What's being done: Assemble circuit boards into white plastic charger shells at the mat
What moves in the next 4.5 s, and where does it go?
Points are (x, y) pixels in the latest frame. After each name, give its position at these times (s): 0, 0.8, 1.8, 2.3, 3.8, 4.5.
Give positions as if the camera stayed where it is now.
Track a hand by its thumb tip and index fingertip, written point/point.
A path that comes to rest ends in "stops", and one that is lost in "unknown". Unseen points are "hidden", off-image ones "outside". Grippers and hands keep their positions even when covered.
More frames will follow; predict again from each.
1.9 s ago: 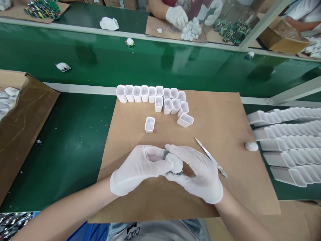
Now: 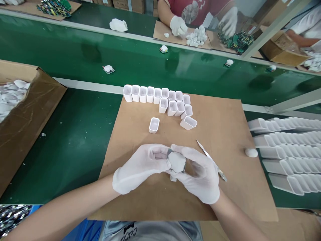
small circuit board with white putty: (176, 161) (172, 163) (173, 167) (171, 166) (180, 166) (178, 164)
left hand: (177, 164)/(177, 168) (179, 152)/(169, 169) (182, 162)/(168, 171) (178, 158)/(167, 173) (176, 160)/(178, 170) (173, 158)/(178, 170)
right hand: (172, 169)/(182, 150) (167, 172)/(182, 143) (168, 171)/(173, 153) (166, 173)/(173, 151) (170, 173)/(182, 136) (173, 173)/(178, 162)

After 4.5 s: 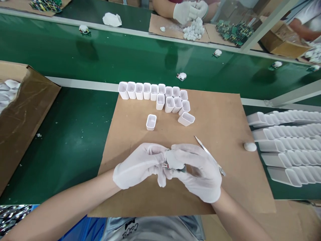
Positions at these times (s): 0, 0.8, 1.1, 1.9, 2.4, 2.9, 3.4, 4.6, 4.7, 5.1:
small circuit board with white putty: (175, 160) (172, 153) (176, 157) (204, 142) (224, 133) (200, 149) (197, 158) (191, 161) (190, 161) (188, 159)
white plastic charger shell: (151, 122) (151, 122) (151, 122) (151, 122) (181, 133) (175, 148) (172, 164) (172, 156) stops
left hand: (170, 155)/(174, 166) (167, 149)/(170, 159) (169, 149)/(170, 155) (159, 130)/(168, 120) (181, 132)/(186, 119) (182, 163)/(181, 133) (181, 176)/(172, 156) (170, 161)/(182, 142) (169, 160)/(181, 142) (167, 156)/(180, 141)
right hand: (169, 170)/(173, 158) (176, 161)/(203, 129) (176, 164)/(180, 145) (205, 146)/(208, 132) (229, 134)/(218, 130) (216, 151)/(194, 138) (210, 164)/(189, 146) (189, 168)/(199, 150) (188, 166)/(196, 150) (187, 164)/(194, 149)

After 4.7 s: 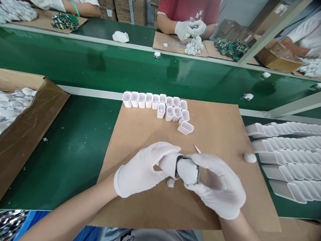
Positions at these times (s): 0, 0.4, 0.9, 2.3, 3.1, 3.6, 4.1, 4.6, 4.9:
small circuit board with white putty: (188, 170) (186, 168) (192, 164) (183, 174) (171, 177) (169, 175) (168, 179) stops
white plastic charger shell: (170, 165) (171, 163) (167, 161) (174, 173) (172, 178) (166, 174) (166, 178) (166, 180) (168, 179)
left hand: (168, 168)/(180, 151) (166, 165)/(178, 150) (172, 170)/(173, 150) (174, 178)/(183, 162) (171, 196)/(172, 186) (174, 193)/(169, 184) (173, 196)/(171, 187) (171, 192)/(170, 186) (173, 190)/(172, 186)
right hand: (186, 176)/(193, 159) (185, 174)/(192, 159) (198, 171)/(190, 150) (184, 169)/(186, 163) (174, 180)/(175, 171) (172, 177)/(167, 169) (173, 179)/(165, 176) (172, 183)/(167, 177) (174, 180)/(170, 176)

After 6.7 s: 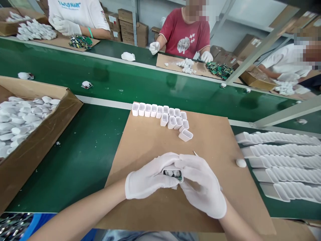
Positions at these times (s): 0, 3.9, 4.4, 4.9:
left hand: (180, 182)/(186, 171) (170, 158)/(161, 155) (169, 154)/(161, 154) (162, 148)/(158, 156)

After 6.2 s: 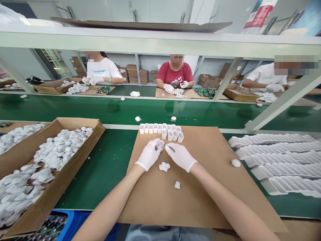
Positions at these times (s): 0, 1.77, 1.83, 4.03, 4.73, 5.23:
green circuit board strip: hidden hidden hidden hidden outside (116, 192)
left hand: (161, 147)/(160, 141) (163, 175)/(159, 173) (162, 179)/(160, 172) outside outside (120, 203)/(114, 206)

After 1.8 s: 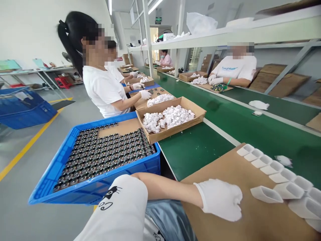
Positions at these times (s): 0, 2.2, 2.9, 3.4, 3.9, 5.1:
green circuit board strip: hidden hidden (136, 142) (198, 172) (228, 177) outside
circuit board strip with black components: hidden hidden hidden (184, 175) (217, 190) (217, 190)
left hand: (245, 223)/(243, 212) (131, 138)/(129, 136) (135, 143)/(132, 143) (198, 182)/(192, 178) (250, 177)/(237, 185) outside

